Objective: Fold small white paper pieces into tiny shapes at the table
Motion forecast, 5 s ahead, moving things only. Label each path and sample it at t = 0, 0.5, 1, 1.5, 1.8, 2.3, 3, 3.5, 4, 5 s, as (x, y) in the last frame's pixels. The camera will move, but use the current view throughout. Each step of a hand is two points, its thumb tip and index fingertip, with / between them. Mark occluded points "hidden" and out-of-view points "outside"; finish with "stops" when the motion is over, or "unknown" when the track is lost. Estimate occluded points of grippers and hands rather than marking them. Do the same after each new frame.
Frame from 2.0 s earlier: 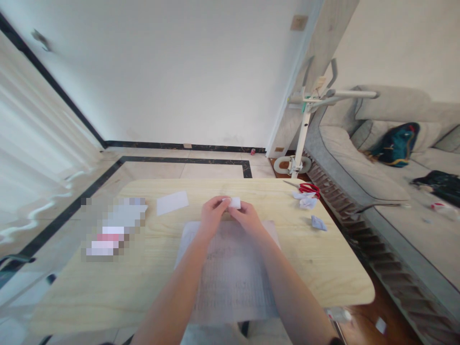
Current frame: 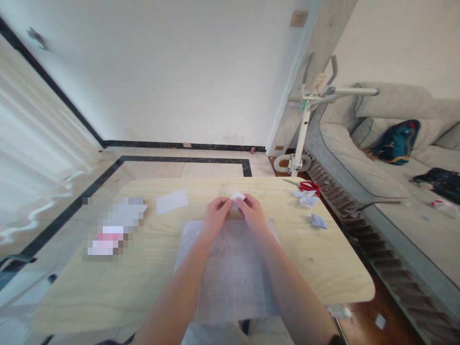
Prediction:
small white folded paper: (236, 198) (239, 201) (237, 200) (236, 201) (236, 202) (238, 200) (240, 202) (236, 202) (233, 204) (235, 209)
left hand: (232, 201)/(234, 204) (238, 204)/(237, 215) (231, 200)/(234, 213) (231, 200)/(231, 212) (232, 202)/(229, 212) (235, 204)/(234, 214) (237, 207)/(235, 217) (233, 202)/(232, 214) (227, 200)/(229, 208) (230, 203)/(228, 214)

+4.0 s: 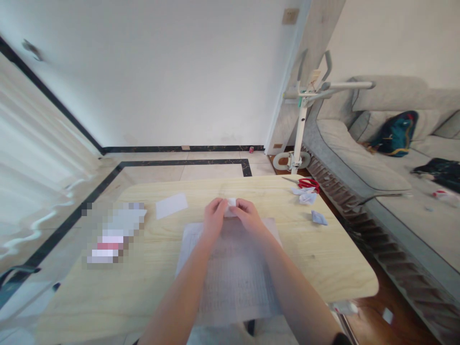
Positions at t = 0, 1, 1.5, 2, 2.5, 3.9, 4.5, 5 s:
left hand: (226, 201)/(228, 209) (228, 204)/(227, 215) (230, 206)/(227, 218) (229, 205)/(229, 215) (227, 203)/(228, 215) (230, 204)/(230, 213) (227, 201)/(227, 211) (234, 204)/(236, 199)

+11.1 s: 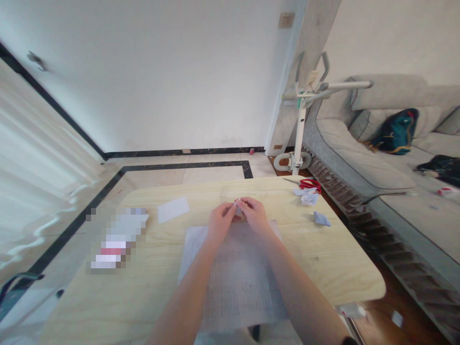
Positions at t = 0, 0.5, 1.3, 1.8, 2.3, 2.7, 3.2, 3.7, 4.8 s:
left hand: (237, 206)/(240, 206) (235, 206)/(238, 210) (236, 207)/(238, 210) (235, 207)/(238, 212) (236, 206)/(237, 214) (236, 210)/(236, 220) (235, 211)/(233, 223) (236, 211)/(234, 224) (232, 205)/(234, 218)
right hand: (239, 201)/(235, 204) (240, 200)/(237, 203) (238, 202)/(242, 211) (240, 201)/(240, 210) (242, 200)/(244, 212) (239, 204)/(245, 214) stops

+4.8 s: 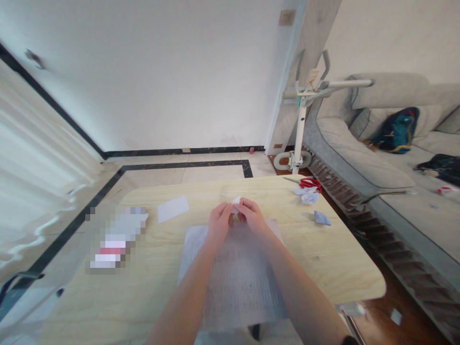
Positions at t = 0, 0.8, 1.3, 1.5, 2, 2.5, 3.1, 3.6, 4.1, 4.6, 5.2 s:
left hand: (232, 204)/(234, 217) (230, 202)/(231, 207) (232, 207)/(233, 216) (235, 208)/(234, 216) (237, 207)/(238, 210) (234, 205)/(235, 206) (232, 204)/(233, 206) (234, 204)/(234, 204) (230, 203)/(232, 205) (232, 203)/(235, 202) (231, 203)/(229, 206)
right hand: (236, 205)/(242, 214) (237, 205)/(242, 213) (239, 203)/(242, 212) (239, 204)/(242, 212) (239, 205)/(242, 212) (237, 203)/(237, 205) (237, 202)/(238, 205) (238, 202)/(238, 204) (239, 202)/(233, 200) (235, 202)/(233, 200) (235, 204)/(237, 202)

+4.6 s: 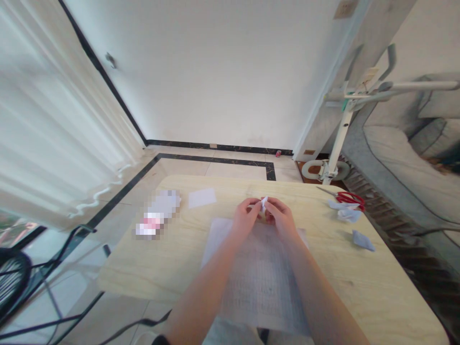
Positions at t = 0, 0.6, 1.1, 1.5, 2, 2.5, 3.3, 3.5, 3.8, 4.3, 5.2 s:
right hand: (265, 203)/(262, 201) (265, 204)/(266, 203) (267, 204)/(269, 208) (268, 203)/(268, 206) (267, 204)/(265, 205) (269, 203)/(271, 205) (266, 207)/(267, 205) (267, 207)/(267, 205) (266, 207)/(268, 207) (265, 205)/(264, 206) (266, 203)/(263, 205)

